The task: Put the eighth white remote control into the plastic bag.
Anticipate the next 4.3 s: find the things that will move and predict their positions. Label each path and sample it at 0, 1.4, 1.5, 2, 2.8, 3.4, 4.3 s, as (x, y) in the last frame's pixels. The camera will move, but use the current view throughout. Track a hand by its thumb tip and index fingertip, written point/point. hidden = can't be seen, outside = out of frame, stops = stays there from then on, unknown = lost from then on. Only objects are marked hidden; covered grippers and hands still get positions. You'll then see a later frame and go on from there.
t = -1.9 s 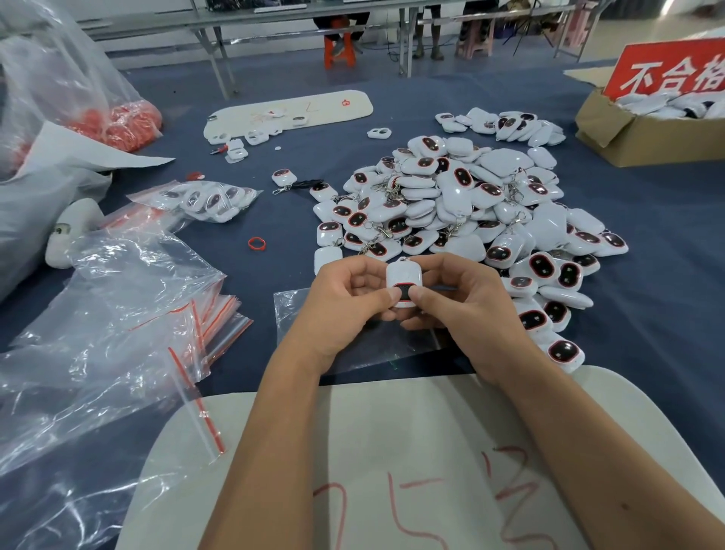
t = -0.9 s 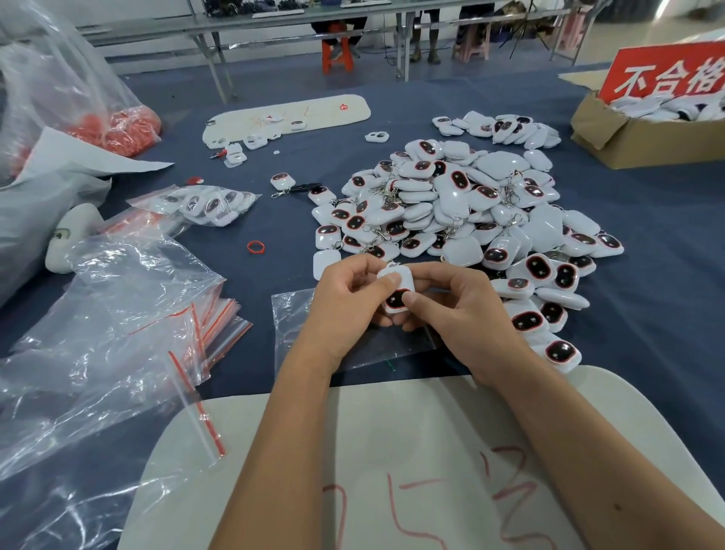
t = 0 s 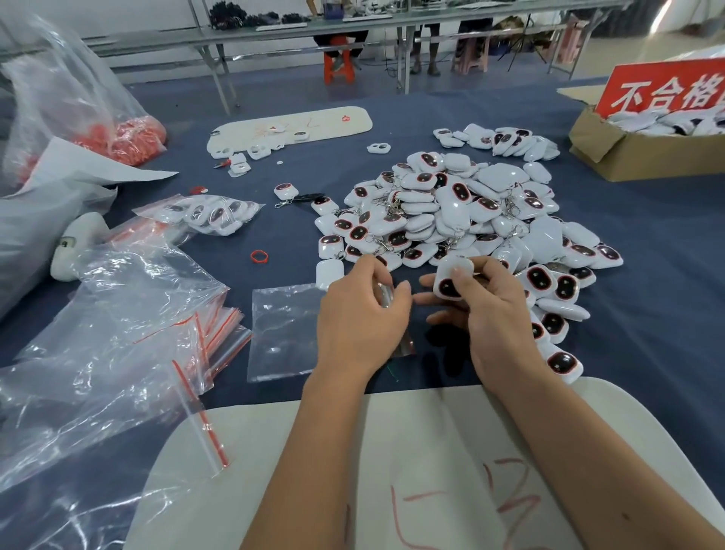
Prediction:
small clear zip bag: (323, 331) (328, 336) (330, 335) (340, 294) (340, 317) (332, 309) (309, 312)
white remote control: (453, 278) (421, 293) (421, 295) (414, 305) (365, 314) (325, 322) (313, 328)
white remote control: (464, 261) (464, 261) (464, 261) (464, 261) (464, 261) (463, 261) (417, 301)
left hand: (404, 282)/(388, 289) (387, 302)/(396, 317) (382, 308)/(401, 315) (384, 288)/(392, 290) (391, 288)/(389, 309) (411, 279)/(401, 305) (403, 283)/(407, 293)
right hand: (457, 267)/(444, 271) (423, 276)/(421, 284) (421, 282)/(423, 289) (403, 297)/(401, 299) (404, 304)/(411, 300) (453, 301)/(451, 261) (424, 289)/(414, 280)

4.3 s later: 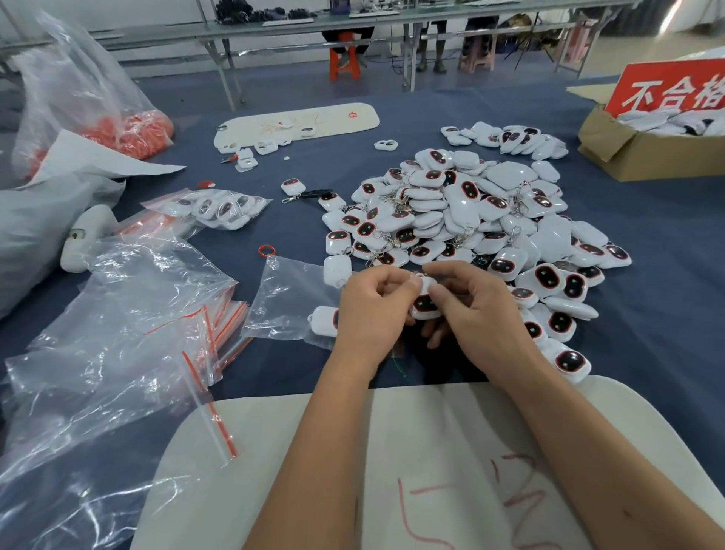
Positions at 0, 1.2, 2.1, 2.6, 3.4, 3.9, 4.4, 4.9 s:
small clear zip bag: (317, 306) (322, 308) (322, 309) (312, 308) (332, 311) (333, 305) (342, 311) (348, 293)
white remote control: (325, 321) (325, 321) (325, 321) (325, 321) hidden hidden (361, 335) (335, 331)
white remote control: (425, 297) (437, 292) (430, 281) (434, 275) (417, 300) (409, 295) (377, 312) (360, 317)
left hand: (411, 279)/(415, 288) (425, 293)/(431, 283) (416, 274)/(421, 267) (400, 295)/(383, 284) (386, 290)/(394, 287) (391, 277)/(395, 271) (373, 279)/(378, 272) (404, 276)/(402, 268)
right hand: (432, 285)/(422, 276) (436, 282)/(433, 287) (439, 286)/(427, 277) (444, 283)/(432, 275) (423, 289)/(413, 280) (414, 292)/(414, 285) (420, 312)/(390, 267) (398, 307)/(402, 319)

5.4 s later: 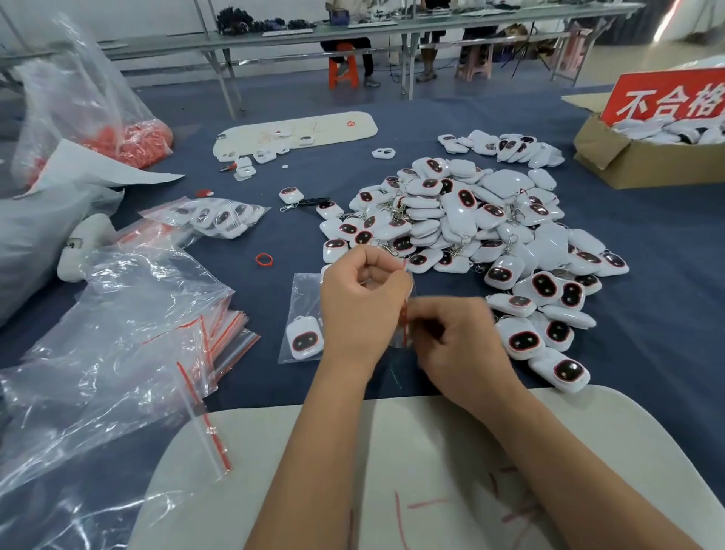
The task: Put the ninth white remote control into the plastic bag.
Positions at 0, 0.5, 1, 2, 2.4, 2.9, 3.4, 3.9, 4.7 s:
small clear zip bag: (340, 316) (323, 324) (326, 324) (330, 326) (329, 326) (329, 325) (328, 324) (330, 324) (318, 328)
white remote control: (304, 337) (283, 348) stops
white remote control: (337, 334) (316, 341) stops
white remote control: (453, 263) (431, 254) (418, 284) (412, 296) (416, 299) (419, 300) (417, 292) (424, 289) (437, 277)
left hand: (399, 282)/(401, 275) (382, 300)/(384, 297) (421, 275)/(413, 277) (406, 288)/(409, 277) (410, 291)/(411, 279) (417, 292)/(420, 277) (412, 287)/(411, 272) (397, 272)/(405, 277) (366, 312)/(377, 323)
right hand: (423, 322)/(397, 326) (439, 295)/(416, 254) (424, 300)/(415, 287) (424, 293)/(415, 285) (423, 289)/(415, 287) (426, 289)/(419, 289) (419, 302)/(413, 288) (422, 297)/(419, 284) (435, 285)/(431, 278)

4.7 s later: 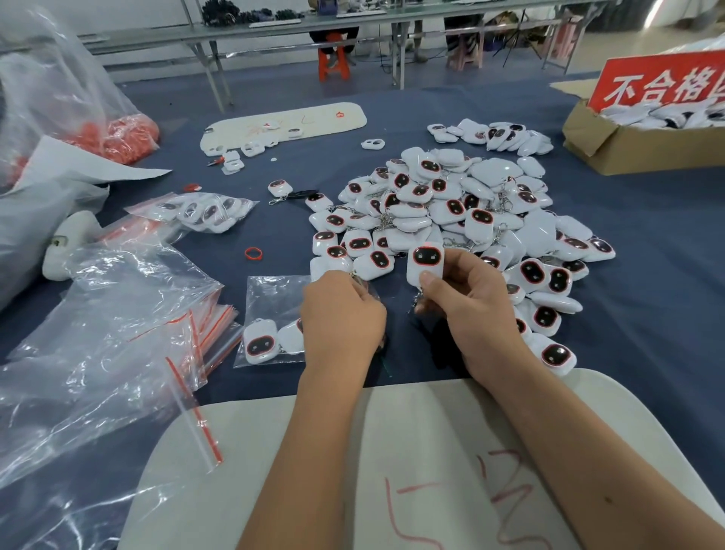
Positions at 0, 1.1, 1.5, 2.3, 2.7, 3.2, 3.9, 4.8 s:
small clear zip bag: (308, 320) (322, 306) (336, 303) (328, 305) (337, 305) (311, 309) (320, 307) (323, 309)
white remote control: (261, 341) (273, 331) (284, 326) (281, 330) (285, 330) (273, 334) stops
white remote control: (294, 336) (296, 326) (302, 326) (313, 325) (318, 325) (304, 326) stops
white remote control: (425, 265) (398, 299) hidden hidden (332, 294) hidden hidden (320, 294)
white remote control: hidden hidden hidden hidden hidden (372, 274) (407, 287) (405, 291)
left hand: (356, 303)/(367, 314) (376, 285)/(379, 289) (391, 285)/(396, 287) (398, 279)/(402, 286) (414, 272)/(421, 281) (358, 284)/(364, 289) (377, 273)/(389, 277) (396, 287)/(397, 286)
right hand: (424, 274)/(419, 267) (393, 299)/(390, 289) (403, 290)/(409, 290) (413, 315)/(389, 264) (418, 297)/(406, 251) (392, 309)/(378, 262) (417, 288)/(416, 255) (426, 280)/(412, 269)

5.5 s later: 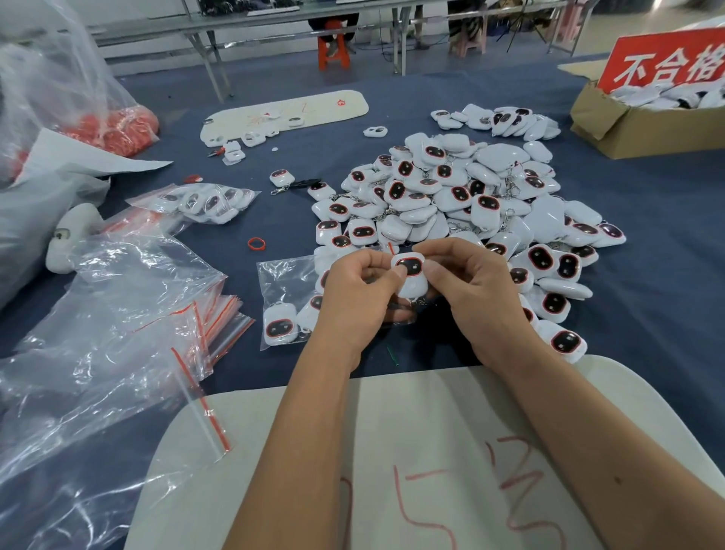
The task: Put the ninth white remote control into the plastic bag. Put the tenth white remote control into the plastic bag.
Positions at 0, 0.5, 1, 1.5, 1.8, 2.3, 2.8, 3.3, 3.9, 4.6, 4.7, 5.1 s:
small clear zip bag: (328, 298) (329, 299) (332, 299) (327, 300) (328, 300) (336, 299) (340, 296) (343, 297) (350, 296) (355, 287) (353, 287) (351, 296)
white remote control: (280, 323) (280, 323) (280, 323) (280, 323) (280, 323) (287, 320) (293, 318) (297, 318) hidden hidden hidden (303, 318)
white remote control: (310, 313) (310, 313) (310, 313) (310, 313) (310, 313) (320, 315) (318, 317) hidden hidden (345, 312) (344, 311) hidden
white remote control: (324, 282) (324, 282) (324, 282) (324, 282) hidden hidden hidden hidden hidden (356, 279) (355, 280) hidden
white remote control: (410, 276) (416, 278) (416, 261) (427, 255) (428, 253) (419, 273) (417, 267) (416, 261) (375, 292) (385, 297) (383, 300) hidden
left hand: (399, 270)/(402, 269) (404, 274)/(408, 270) (400, 256)/(403, 250) (408, 270)/(380, 273) (380, 279)/(386, 283) (404, 269)/(403, 278) (404, 266)/(408, 274) (382, 277)/(388, 280) (321, 239)/(334, 247) (282, 258)/(295, 260) (289, 255)/(305, 260) (403, 248)/(375, 269)
right hand: (427, 264)/(413, 256) (421, 267)/(409, 261) (414, 269)/(413, 256) (430, 256)/(423, 247) (435, 255)/(432, 239) (417, 266)/(416, 262) (410, 276)/(403, 268) (439, 256)/(430, 244) (389, 283)/(387, 268) (402, 273)/(399, 277) (400, 279)/(394, 284) (433, 273)/(414, 256)

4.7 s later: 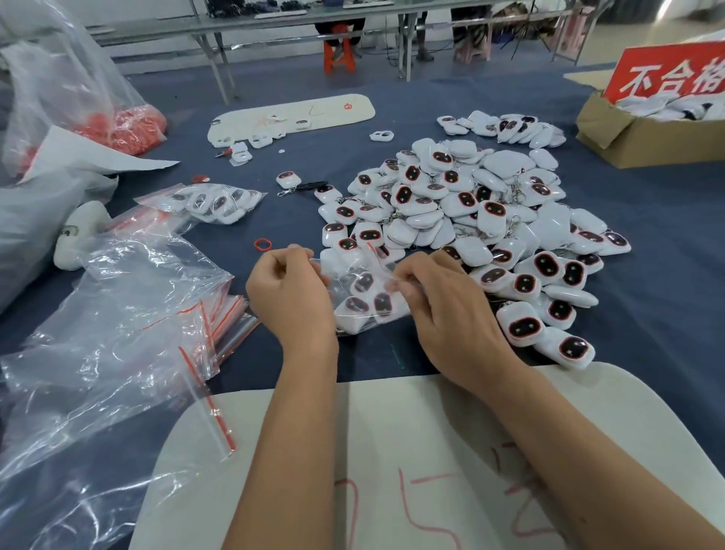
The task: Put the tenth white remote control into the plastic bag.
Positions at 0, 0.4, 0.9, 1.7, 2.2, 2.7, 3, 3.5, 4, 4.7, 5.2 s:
small clear zip bag: (360, 290) (357, 299) (360, 295) (351, 309) (335, 310) (336, 311) (337, 312) (337, 312) (337, 310) (336, 311) (331, 310)
white remote control: (352, 314) hidden hidden (335, 321) stops
white remote control: (362, 284) hidden hidden (322, 292) stops
white remote control: (472, 251) (472, 251) (472, 251) (458, 253) (437, 255) (423, 267) (415, 277) (416, 276) (424, 277) (424, 265) (432, 252)
left hand: (296, 257)/(313, 262) (410, 252)/(381, 273) (394, 251)/(401, 267) (419, 258)/(417, 259) (382, 259)/(392, 266) (409, 257)/(414, 267) (407, 266)/(409, 277) (407, 262)/(410, 270) (423, 266)/(420, 272) (402, 249)/(407, 265) (396, 281)/(376, 276)
right hand: (407, 283)/(401, 288) (439, 278)/(421, 260) (420, 274)/(414, 266) (458, 274)/(448, 247) (439, 258)/(448, 240) (439, 258)/(425, 246) (431, 267)/(418, 254) (429, 268)/(417, 254) (431, 270)/(422, 264) (425, 277)/(418, 267) (435, 264)/(427, 257)

